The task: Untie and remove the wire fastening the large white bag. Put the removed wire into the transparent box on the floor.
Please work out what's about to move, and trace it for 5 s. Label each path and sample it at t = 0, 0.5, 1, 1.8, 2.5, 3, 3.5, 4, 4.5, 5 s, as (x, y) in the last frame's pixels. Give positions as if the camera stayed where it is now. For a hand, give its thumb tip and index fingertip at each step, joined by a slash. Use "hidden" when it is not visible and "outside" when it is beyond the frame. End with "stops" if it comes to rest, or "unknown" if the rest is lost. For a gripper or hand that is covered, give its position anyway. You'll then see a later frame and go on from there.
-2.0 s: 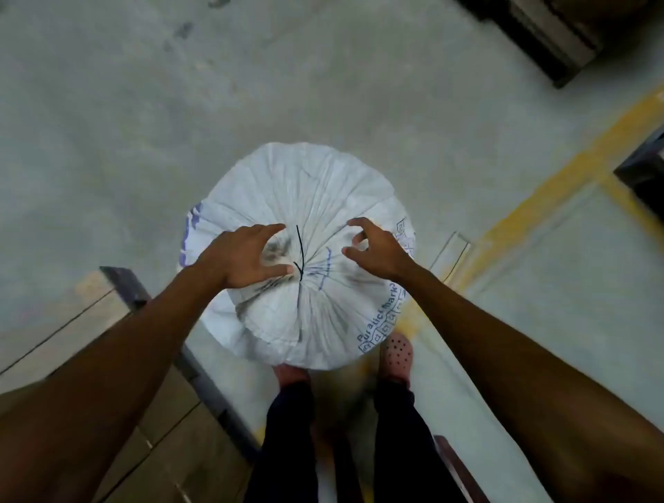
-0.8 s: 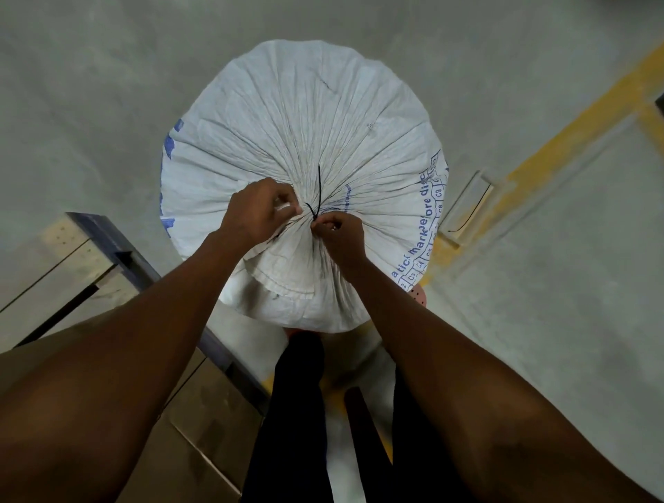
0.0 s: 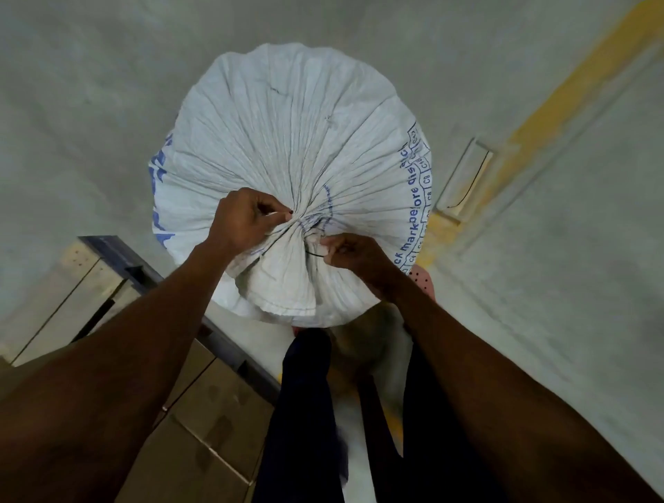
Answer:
thin black wire tie: (308, 247) (302, 246) (268, 174) (390, 181) (481, 202) (468, 200) (474, 193) (474, 193) hidden hidden
large white woven bag: (292, 187) (292, 187) (292, 187) (292, 187) (292, 187) (292, 187) (292, 187) (292, 187) (292, 187) (330, 187)
left hand: (291, 216)/(290, 214) (289, 178)/(289, 178) (263, 144)/(262, 145) (371, 143)/(372, 143) (475, 178)/(472, 177) (461, 180)/(458, 178) (464, 186)/(483, 144) (455, 102)/outside (243, 230)/(191, 143) (218, 286)/(174, 227)
right hand: (329, 263)/(333, 260) (340, 213)/(334, 215) (269, 191)/(271, 196) (414, 175)/(407, 166) (490, 189)/(489, 191) (483, 192)/(483, 190) (486, 198)/(502, 164) (487, 99)/outside (301, 233)/(244, 134) (266, 285)/(174, 243)

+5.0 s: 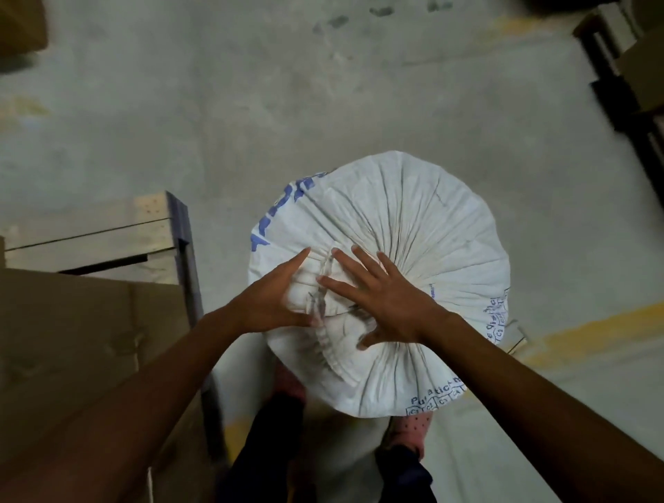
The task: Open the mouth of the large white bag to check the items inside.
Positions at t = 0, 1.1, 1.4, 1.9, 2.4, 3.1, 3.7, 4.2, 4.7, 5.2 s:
large white woven bag: (382, 282) (379, 279) (386, 281) (393, 280) (395, 276) (395, 274) (398, 276) (410, 278) (396, 278) (405, 280)
left hand: (314, 323)/(307, 253) (354, 335)/(347, 295) (382, 340)/(380, 290) (407, 334)/(393, 290) (412, 345)/(404, 304) (403, 357)/(379, 331) (381, 358)/(356, 331) (392, 311)/(368, 260) (392, 268)/(370, 251) (379, 250)/(378, 253)
right hand: (361, 351)/(324, 273) (400, 346)/(413, 335) (399, 343)/(415, 313) (445, 350)/(443, 296) (447, 353)/(437, 297) (431, 356)/(412, 316) (444, 387)/(437, 346) (458, 326)/(482, 286) (452, 286)/(454, 291) (481, 267)/(475, 276)

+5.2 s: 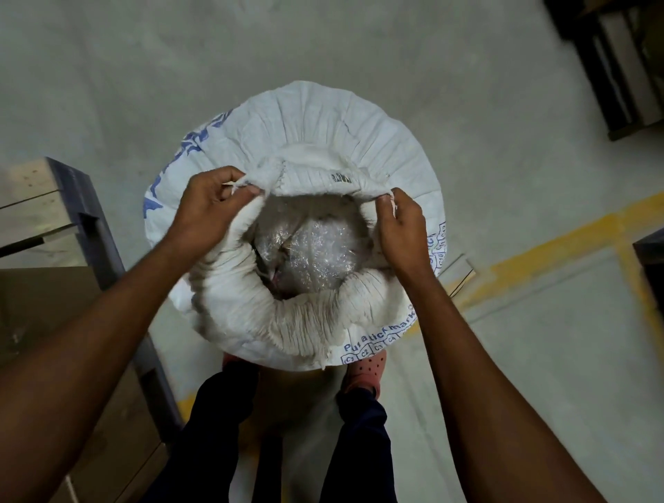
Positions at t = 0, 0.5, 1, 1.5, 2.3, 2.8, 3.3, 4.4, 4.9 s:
large white woven bag: (297, 223) (297, 224) (295, 221) (293, 217) (289, 221) (291, 220) (289, 221) (282, 219) (276, 200)
left hand: (260, 191)/(257, 195) (250, 180)/(211, 211) (223, 130)/(232, 153) (223, 198)/(215, 221) (204, 173)/(194, 216) (223, 233)/(230, 261) (178, 216)/(201, 240) (245, 192)/(281, 217) (225, 92)/(220, 111)
right hand: (384, 197)/(377, 209) (380, 183)/(402, 225) (393, 156)/(376, 195) (380, 240)/(396, 251) (401, 209)/(372, 248) unknown

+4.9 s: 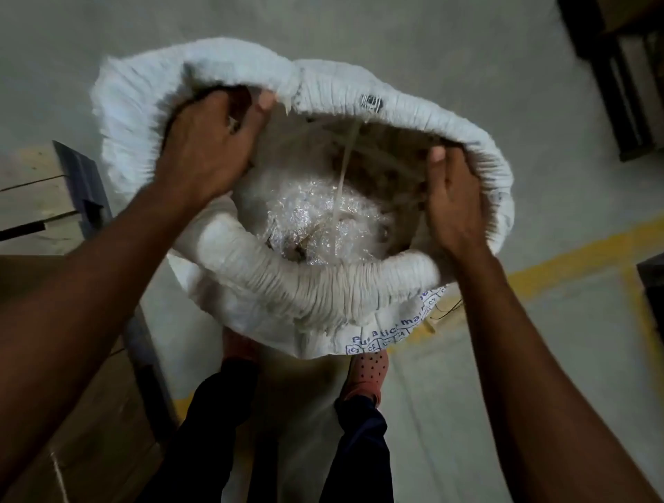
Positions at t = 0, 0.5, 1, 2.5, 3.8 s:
large white woven bag: (306, 202) (322, 212) (319, 208) (311, 228) (311, 211)
left hand: (266, 86)/(253, 106) (286, 135)/(269, 154) (300, 153)/(285, 119) (306, 216)/(292, 152) (289, 211)/(281, 118)
right hand: (437, 138)/(417, 153) (466, 126)/(414, 134) (436, 125)/(404, 113) (361, 210)/(387, 158) (369, 199)/(381, 115)

